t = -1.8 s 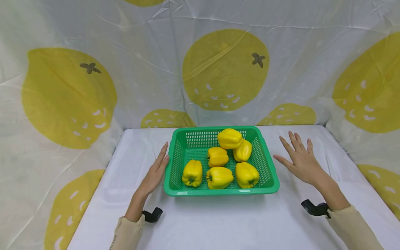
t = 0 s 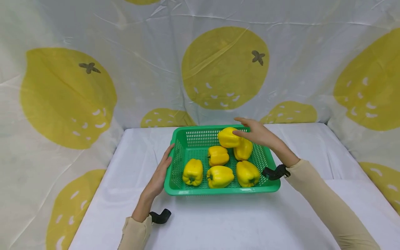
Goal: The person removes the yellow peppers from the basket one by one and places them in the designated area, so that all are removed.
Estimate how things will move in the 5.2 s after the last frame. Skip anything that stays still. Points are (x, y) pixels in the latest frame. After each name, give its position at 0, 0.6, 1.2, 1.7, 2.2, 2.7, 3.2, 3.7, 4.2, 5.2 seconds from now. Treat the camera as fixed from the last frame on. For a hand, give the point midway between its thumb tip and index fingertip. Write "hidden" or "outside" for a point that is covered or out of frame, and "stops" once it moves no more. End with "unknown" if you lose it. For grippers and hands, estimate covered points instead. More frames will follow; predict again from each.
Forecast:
yellow bell pepper: (230, 138) (230, 137) (230, 137) (234, 133) (249, 127) (279, 126) (297, 133) (302, 140) (311, 143) (318, 144)
right hand: (230, 125) (223, 132) (223, 134) (229, 129) (245, 123) (277, 121) (296, 128) (300, 134) (312, 137) (322, 139)

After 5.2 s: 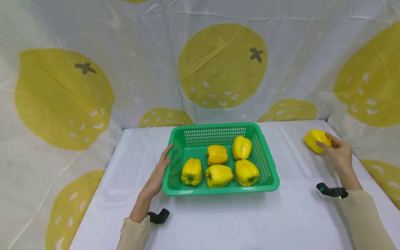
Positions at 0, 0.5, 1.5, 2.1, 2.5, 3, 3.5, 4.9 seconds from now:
right hand: (322, 137) (321, 138) (322, 134) (299, 118) (275, 112) (248, 111) (231, 114) (208, 128)

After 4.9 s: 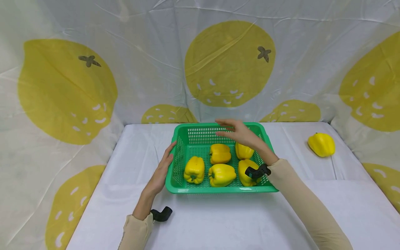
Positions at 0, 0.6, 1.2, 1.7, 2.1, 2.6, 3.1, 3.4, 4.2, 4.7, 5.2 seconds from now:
orange-yellow bell pepper: (220, 153) (220, 153) (220, 153) (220, 154) (219, 153) (218, 155) (217, 154) (215, 148) (214, 141) (223, 132) (245, 122)
right hand: (212, 127) (208, 136) (208, 147) (209, 151) (209, 151) (209, 153) (207, 152) (206, 145) (207, 137) (216, 127) (240, 117)

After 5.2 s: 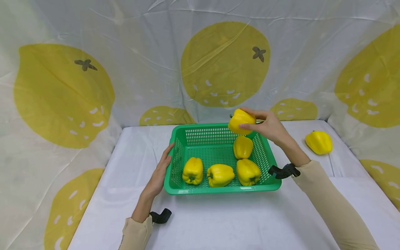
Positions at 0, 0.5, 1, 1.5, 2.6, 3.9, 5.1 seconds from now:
orange-yellow bell pepper: (242, 122) (267, 121) (283, 126) (293, 134) (297, 143) stops
right hand: (237, 117) (264, 115) (282, 118) (292, 127) (295, 135) (300, 137) (301, 133)

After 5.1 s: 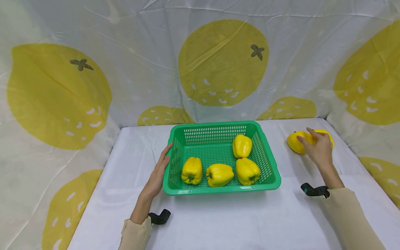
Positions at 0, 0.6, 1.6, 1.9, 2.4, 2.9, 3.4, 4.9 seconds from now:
right hand: (301, 131) (276, 116) (223, 124) (217, 133) (212, 151) (213, 163) (213, 170) (211, 165)

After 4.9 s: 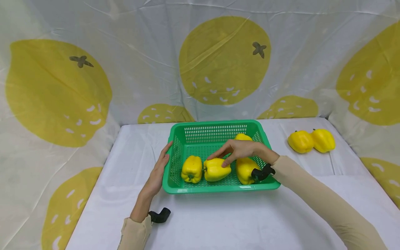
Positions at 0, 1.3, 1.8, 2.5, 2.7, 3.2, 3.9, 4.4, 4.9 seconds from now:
yellow bell pepper: (217, 169) (219, 150) (241, 131) (280, 124) (282, 130) (281, 141) (281, 145) stops
right hand: (211, 164) (216, 144) (241, 126) (283, 119) (285, 124) (281, 135) (280, 138) (284, 139) (287, 141)

